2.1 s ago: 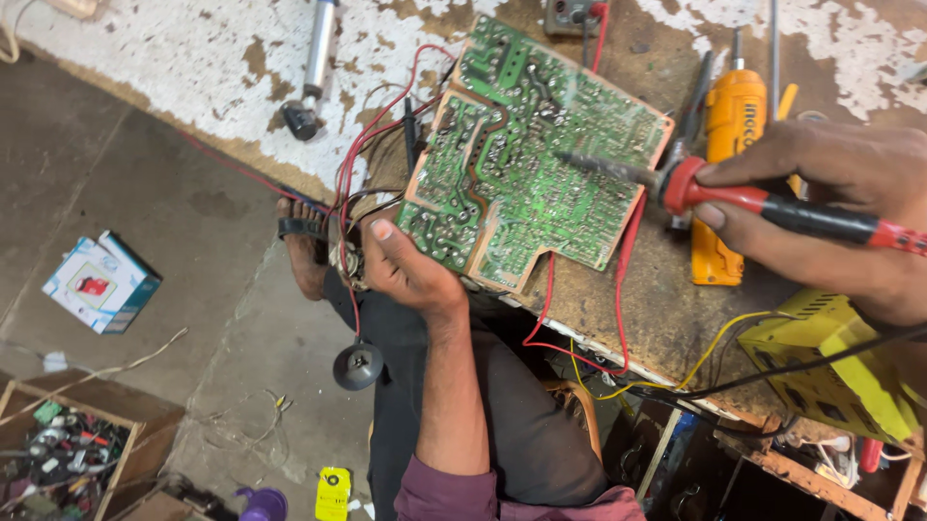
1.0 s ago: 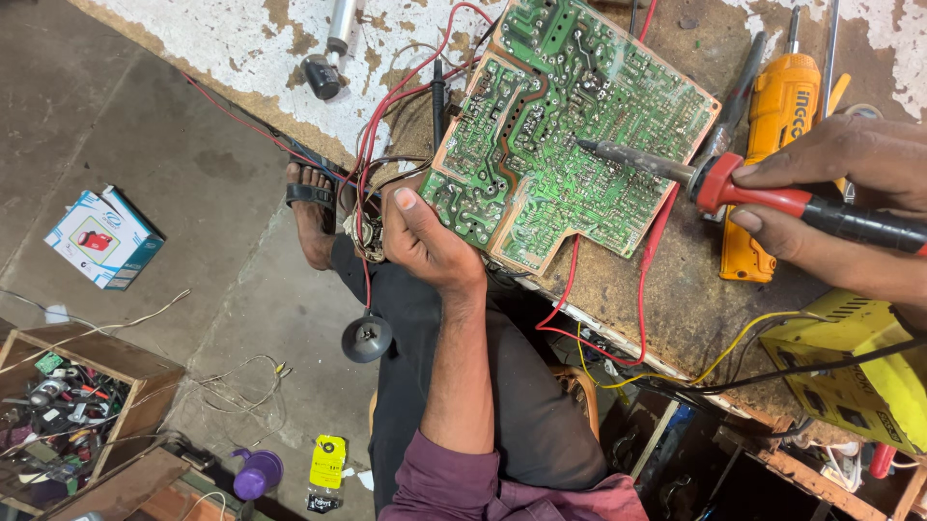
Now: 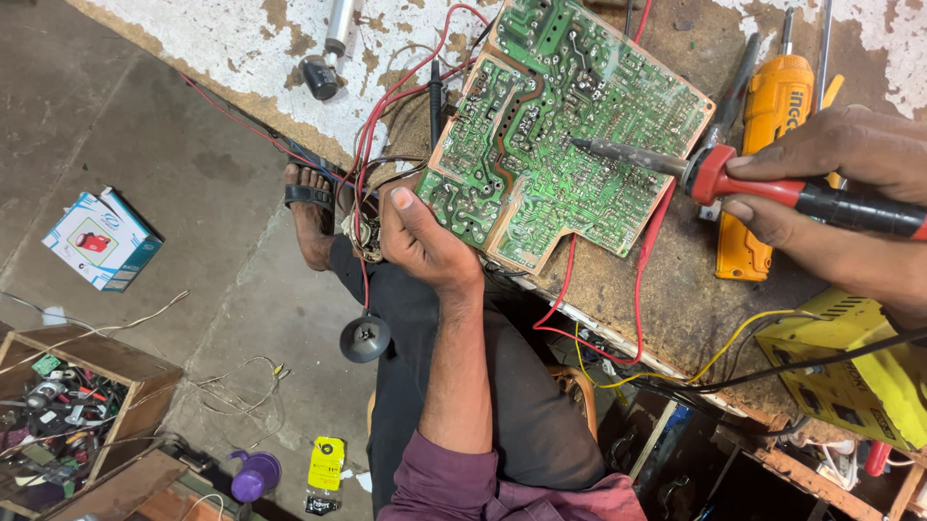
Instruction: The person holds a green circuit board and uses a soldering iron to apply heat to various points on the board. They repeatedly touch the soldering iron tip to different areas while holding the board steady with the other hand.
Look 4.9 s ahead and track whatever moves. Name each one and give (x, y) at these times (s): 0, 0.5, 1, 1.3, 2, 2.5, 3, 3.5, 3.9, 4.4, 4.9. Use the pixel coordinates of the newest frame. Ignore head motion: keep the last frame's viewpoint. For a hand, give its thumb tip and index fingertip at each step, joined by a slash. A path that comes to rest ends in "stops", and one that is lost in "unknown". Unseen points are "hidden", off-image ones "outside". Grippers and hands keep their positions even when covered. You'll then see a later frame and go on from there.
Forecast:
green circuit board: (561, 129) (563, 132) (563, 131) (564, 129) (564, 129) (563, 129) (562, 131) (561, 130) (562, 131) (561, 131) (549, 148)
red and black soldering iron: (756, 187) (758, 199) (758, 197) (759, 200) (758, 197) (755, 196) (752, 199) (749, 199) (746, 203) (758, 203) (765, 205)
left hand: (401, 191)/(439, 187) (400, 192)/(438, 187) (401, 192)/(440, 194) (402, 193)/(440, 190) (402, 192)/(440, 188) (402, 191)/(440, 187) (398, 194)/(438, 186) (397, 195)/(435, 187) (399, 194)/(438, 191) (395, 197)/(430, 208) (394, 199)/(435, 184)
right hand: (742, 212)/(745, 175) (743, 222)/(743, 185) (741, 219)/(744, 183) (736, 217)/(743, 178) (744, 220)/(745, 183) (740, 217)/(742, 179) (738, 224)/(735, 180) (735, 233)/(729, 184) (734, 235)/(732, 192) (731, 226)/(730, 190) (737, 227)/(732, 196)

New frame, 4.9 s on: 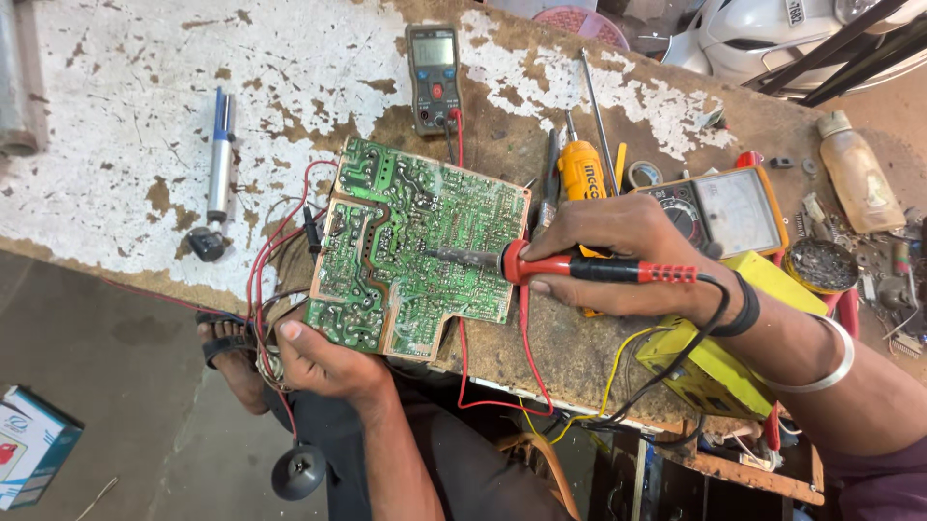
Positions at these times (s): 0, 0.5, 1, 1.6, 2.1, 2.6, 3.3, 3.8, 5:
left hand: (287, 327)/(327, 302) (284, 326)/(326, 299) (285, 326)/(326, 305) (285, 323)/(328, 311) (284, 323)/(327, 308) (282, 318)/(329, 314) (282, 314)/(328, 322) (283, 317)/(328, 326) (285, 320)/(328, 301)

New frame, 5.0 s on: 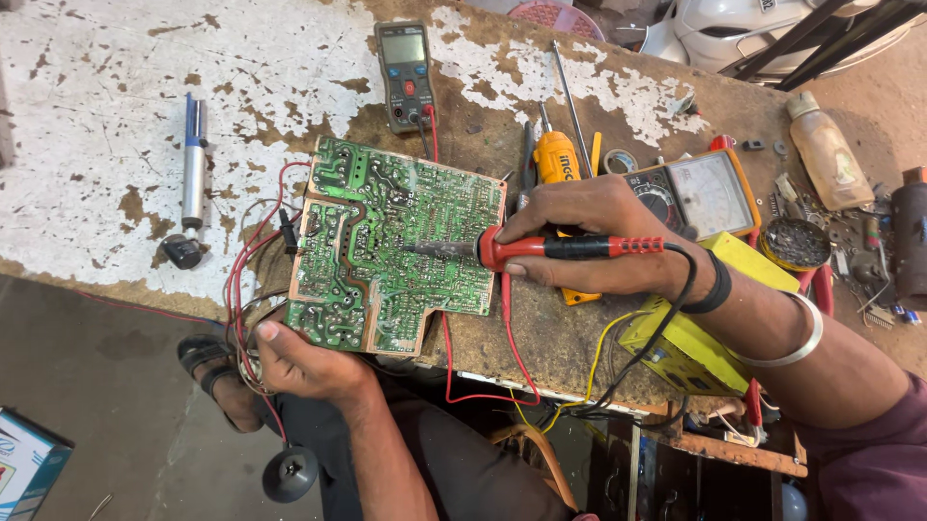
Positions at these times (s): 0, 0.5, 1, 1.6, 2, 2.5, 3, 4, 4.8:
left hand: (263, 326)/(307, 305) (266, 330)/(308, 333) (267, 325)/(308, 312) stops
right hand: (524, 272)/(509, 247) (533, 266)/(527, 235) (527, 263)/(525, 236) (519, 270)/(519, 239) (526, 269)/(513, 236) (525, 263)/(514, 236) (524, 258)/(520, 229) (519, 257)/(510, 230) (520, 261)/(509, 226)

